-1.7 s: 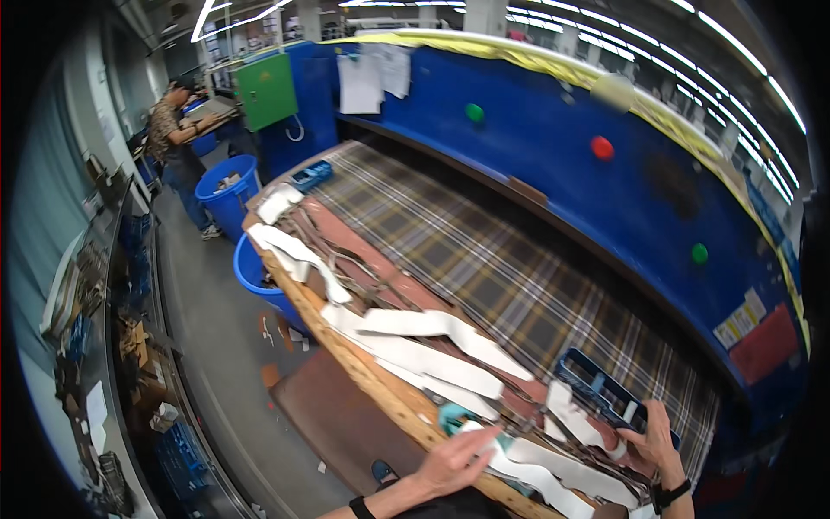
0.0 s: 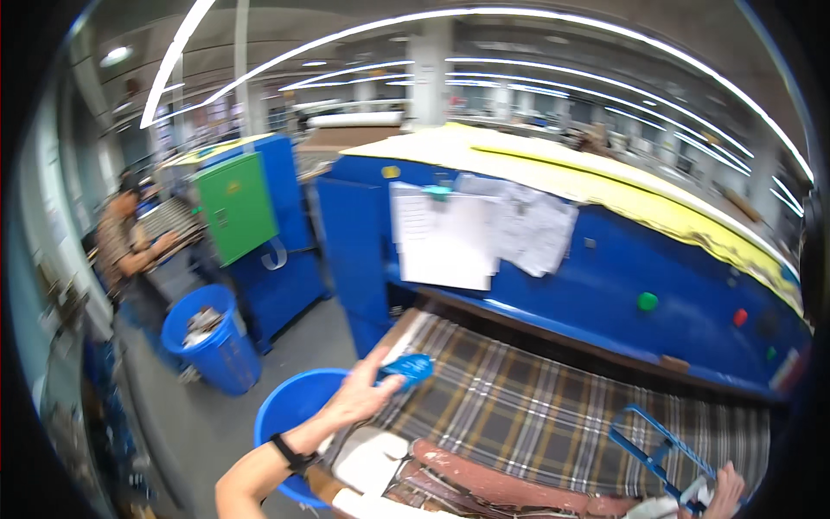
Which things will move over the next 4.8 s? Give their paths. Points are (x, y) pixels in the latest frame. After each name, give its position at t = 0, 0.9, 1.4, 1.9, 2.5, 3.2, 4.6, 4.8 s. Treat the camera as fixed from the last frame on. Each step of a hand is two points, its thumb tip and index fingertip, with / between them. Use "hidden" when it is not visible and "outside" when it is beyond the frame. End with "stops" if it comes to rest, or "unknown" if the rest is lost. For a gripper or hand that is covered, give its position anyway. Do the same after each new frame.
long blue metal cutting die: hidden outside (632, 477) (535, 447) (468, 447) (454, 438) (456, 444) (454, 447)
left hand: (402, 381)/(387, 349) (538, 171)/(499, 124) (359, 412)/(348, 379) (364, 400)/(359, 380) (361, 413)/(358, 384) (359, 420)/(354, 379) stops

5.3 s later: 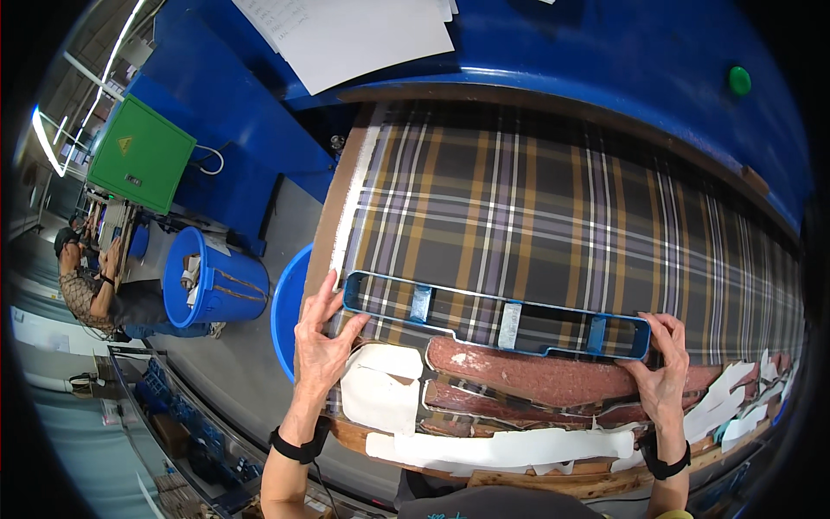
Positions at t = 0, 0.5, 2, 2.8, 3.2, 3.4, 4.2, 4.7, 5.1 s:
left hand: (362, 319)/(329, 270) (357, 317)/(327, 271) (437, 347)/(443, 272) (345, 305)/(323, 275) (347, 305)/(329, 274) (344, 307)/(326, 276) (322, 294)/(315, 266) (325, 292)/(318, 264) (341, 296)/(327, 267)

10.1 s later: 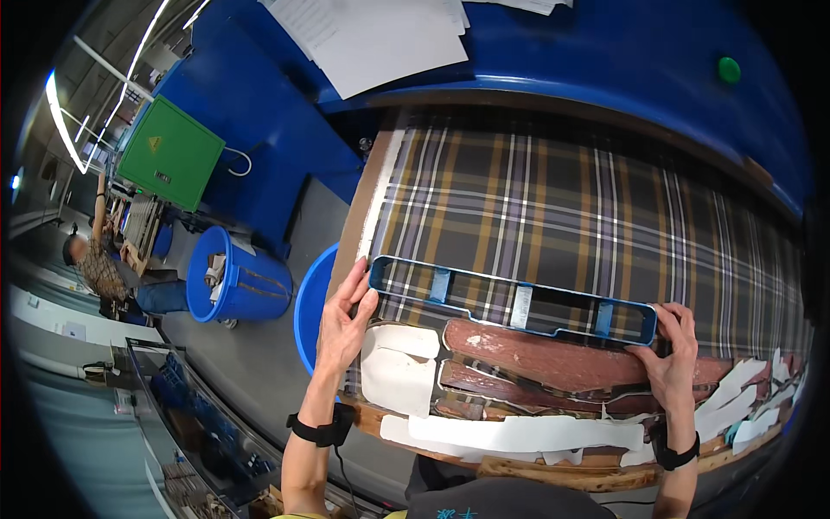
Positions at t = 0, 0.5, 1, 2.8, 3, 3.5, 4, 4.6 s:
left hand: (376, 291)/(360, 260) (375, 290)/(362, 263) (372, 291)/(361, 266) (353, 279)/(354, 255) (352, 279)/(353, 255) (364, 283)/(352, 256) (376, 286)/(364, 262) (378, 287)/(360, 259)
right hand: (635, 349)/(651, 308) (633, 349)/(652, 308) (633, 352)/(650, 311) (616, 348)/(641, 309) (616, 348)/(640, 310) (628, 350)/(649, 309) stops

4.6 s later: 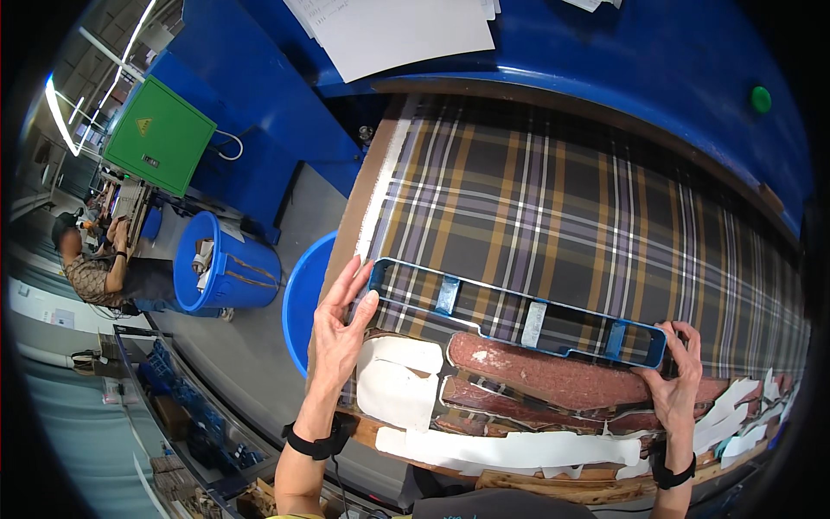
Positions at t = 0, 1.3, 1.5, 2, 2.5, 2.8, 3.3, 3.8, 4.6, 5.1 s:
long blue metal cutting die: (524, 320) (525, 319) (520, 320) (526, 320) (525, 314) (525, 308) (526, 306) (527, 308) (531, 317) (552, 295)
left hand: (378, 293)/(358, 259) (381, 293)/(356, 257) (377, 294)/(352, 259) (359, 290)/(345, 256) (357, 282)/(348, 250) (373, 293)/(355, 240) (385, 293)/(366, 235) (389, 295)/(372, 237) (433, 323)/(448, 245) (435, 298)/(469, 214)
right hand: (636, 369)/(660, 331) (636, 371)/(660, 330) (635, 371)/(659, 330) (628, 370)/(653, 324) (625, 368)/(651, 321) (627, 363)/(650, 316) (630, 361)/(651, 316) (636, 363)/(657, 321) (636, 366)/(658, 319) (664, 349)/(691, 302)

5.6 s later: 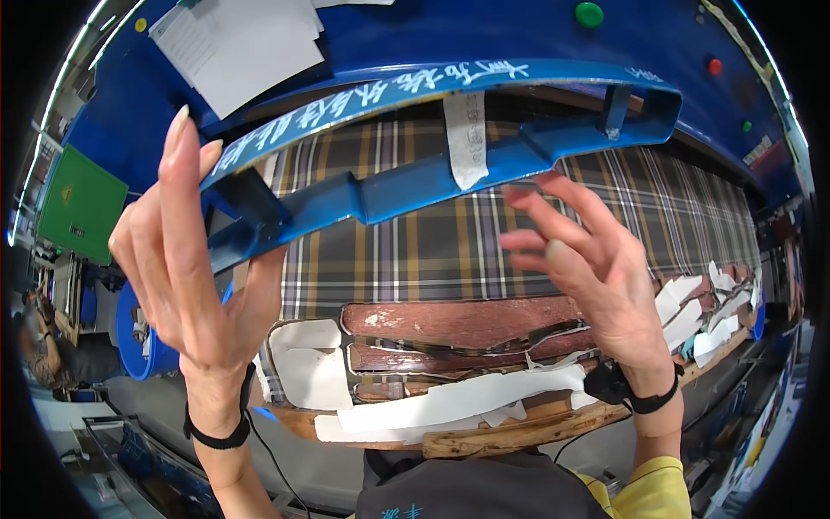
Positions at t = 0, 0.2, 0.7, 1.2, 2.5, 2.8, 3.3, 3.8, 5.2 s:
long blue metal cutting die: (447, 145) (475, 159) (441, 152) (462, 141) (398, 271) (397, 272) (411, 274) stops
left hand: (251, 212)/(181, 125) (255, 219)/(169, 133) (264, 220)/(159, 135) (420, 255)/(477, 231) (293, 310)/(251, 248) (295, 310)/(262, 250) (292, 309)/(267, 256) (283, 305)/(262, 257) (279, 300)/(257, 252)
right hand: (553, 233)/(540, 179) (564, 206)/(538, 153) (621, 172)/(543, 153) (605, 85)/(551, 86) (377, 302)/(369, 250) (374, 307)/(365, 253) (528, 307)/(530, 221) (541, 296)/(543, 248) (538, 294)/(539, 249)

